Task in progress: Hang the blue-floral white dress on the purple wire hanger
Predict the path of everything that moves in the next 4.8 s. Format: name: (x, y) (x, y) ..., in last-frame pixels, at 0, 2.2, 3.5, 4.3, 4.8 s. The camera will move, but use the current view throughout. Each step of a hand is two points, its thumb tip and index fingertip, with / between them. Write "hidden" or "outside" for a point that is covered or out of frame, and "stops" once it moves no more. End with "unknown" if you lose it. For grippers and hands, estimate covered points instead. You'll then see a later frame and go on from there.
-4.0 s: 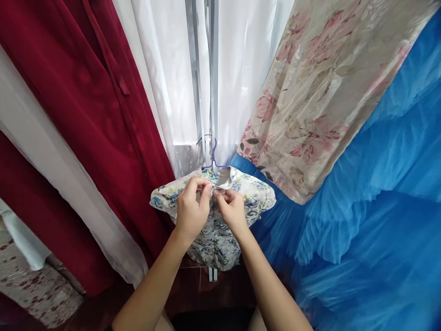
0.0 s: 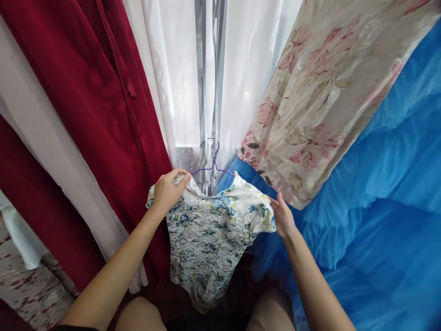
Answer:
blue-floral white dress: (210, 234) (193, 242) (206, 229) (203, 232) (196, 224)
left hand: (189, 176)/(188, 174) (191, 273)/(194, 263) (212, 266)/(211, 272) (205, 192)/(207, 191) (139, 181)/(141, 185)
right hand: (267, 193)/(254, 195) (210, 245)/(211, 256) (215, 230)/(213, 240) (211, 195)/(211, 202) (203, 223)/(206, 232)

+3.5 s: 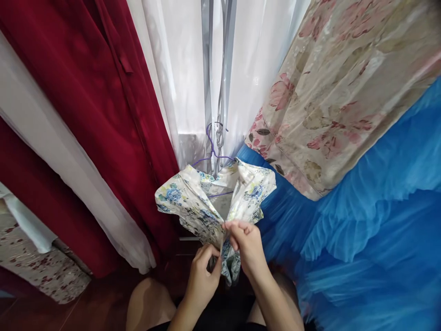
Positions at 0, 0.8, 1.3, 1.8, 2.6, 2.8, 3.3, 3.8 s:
blue-floral white dress: (214, 219) (212, 223) (203, 214) (236, 230) (243, 271) (218, 241) (202, 212) (192, 217)
left hand: (220, 255)/(220, 262) (213, 181)/(216, 180) (140, 169)/(143, 173) (204, 217)/(205, 219) (200, 261)/(200, 262) (171, 216)/(174, 213) (164, 179)/(164, 184) (168, 160)/(175, 160)
right hand: (224, 221)/(222, 231) (220, 184)/(220, 192) (210, 213)/(214, 222) (252, 233)/(250, 238) (260, 244)/(259, 235) (238, 203)/(231, 187) (225, 192)/(220, 191) (222, 199)/(219, 202)

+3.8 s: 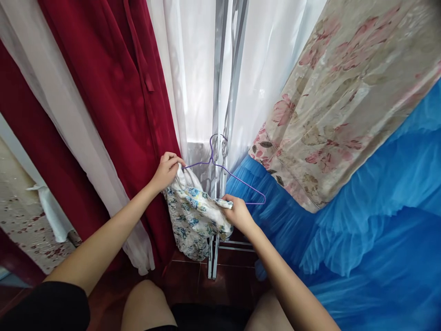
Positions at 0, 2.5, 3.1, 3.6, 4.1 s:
blue-floral white dress: (195, 219) hidden (204, 232) (213, 238) (209, 230)
purple wire hanger: (212, 170) hidden hidden hidden (229, 166)

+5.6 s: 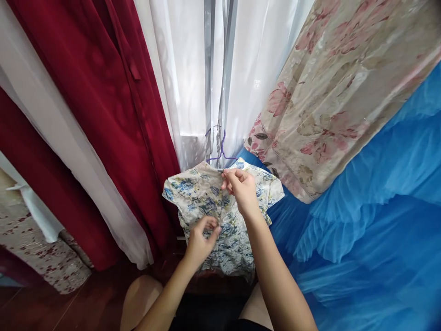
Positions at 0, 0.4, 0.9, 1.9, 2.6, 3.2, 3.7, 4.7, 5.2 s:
blue-floral white dress: (226, 219) (216, 220) (222, 212) (227, 259) (209, 218) (228, 222) (220, 227) hidden hidden
left hand: (219, 225)/(217, 222) (213, 165)/(216, 166) (183, 196)/(180, 200) (205, 257)/(207, 260) (188, 167)/(199, 161) (186, 166)/(183, 164) (164, 179)/(173, 181) unknown
right hand: (224, 168)/(223, 176) (222, 182)/(225, 191) (230, 205)/(231, 215) (238, 222)/(239, 218) (229, 199)/(227, 190) (272, 188)/(272, 193) (278, 179)/(263, 184) (263, 306)/(238, 266) (244, 287)/(225, 270)

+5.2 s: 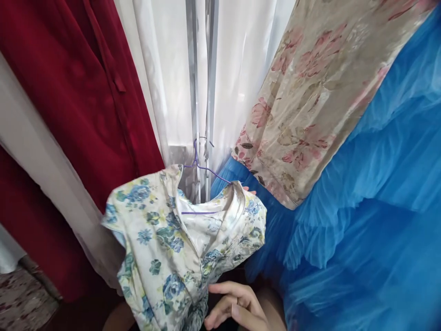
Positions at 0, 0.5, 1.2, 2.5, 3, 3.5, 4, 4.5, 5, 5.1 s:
blue-floral white dress: hidden (184, 246) (199, 236) (198, 225) (212, 278) (232, 277) (213, 236) (192, 223) (197, 238) (197, 239)
right hand: (232, 308)/(212, 290) (197, 247)/(203, 262) (198, 215)/(196, 229) (200, 230)/(201, 242) (222, 252)/(217, 249) (257, 247)/(262, 246) (218, 182)/(217, 181) (221, 185)/(220, 186) (242, 190)/(241, 193) (245, 188)/(243, 190)

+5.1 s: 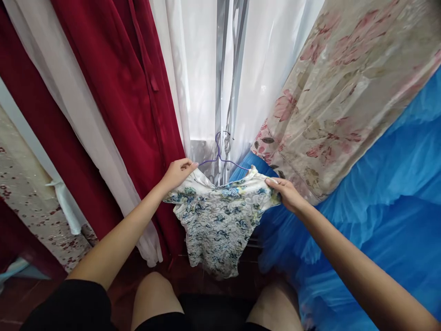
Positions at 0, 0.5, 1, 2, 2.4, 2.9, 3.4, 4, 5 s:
blue-floral white dress: (219, 221) (197, 265) (211, 219) (221, 225) (232, 217) (230, 210) (227, 216) (238, 218) (233, 239)
purple wire hanger: (219, 164) (174, 183) (246, 160) (234, 163) stops
left hand: (198, 164)/(193, 169) (189, 155)/(189, 178) (192, 189)/(209, 193) (217, 245)/(211, 230) (227, 251)/(226, 239) (228, 247)/(230, 250) (235, 170)/(236, 174) (207, 197)/(206, 202) unknown
right hand: (266, 178)/(263, 181) (225, 220)/(217, 188) (263, 200)/(273, 179) (228, 231)/(231, 248) (230, 236)/(225, 254) (239, 159)/(235, 166) (233, 176)/(230, 189) (257, 209)/(248, 212) (255, 207)/(254, 203)

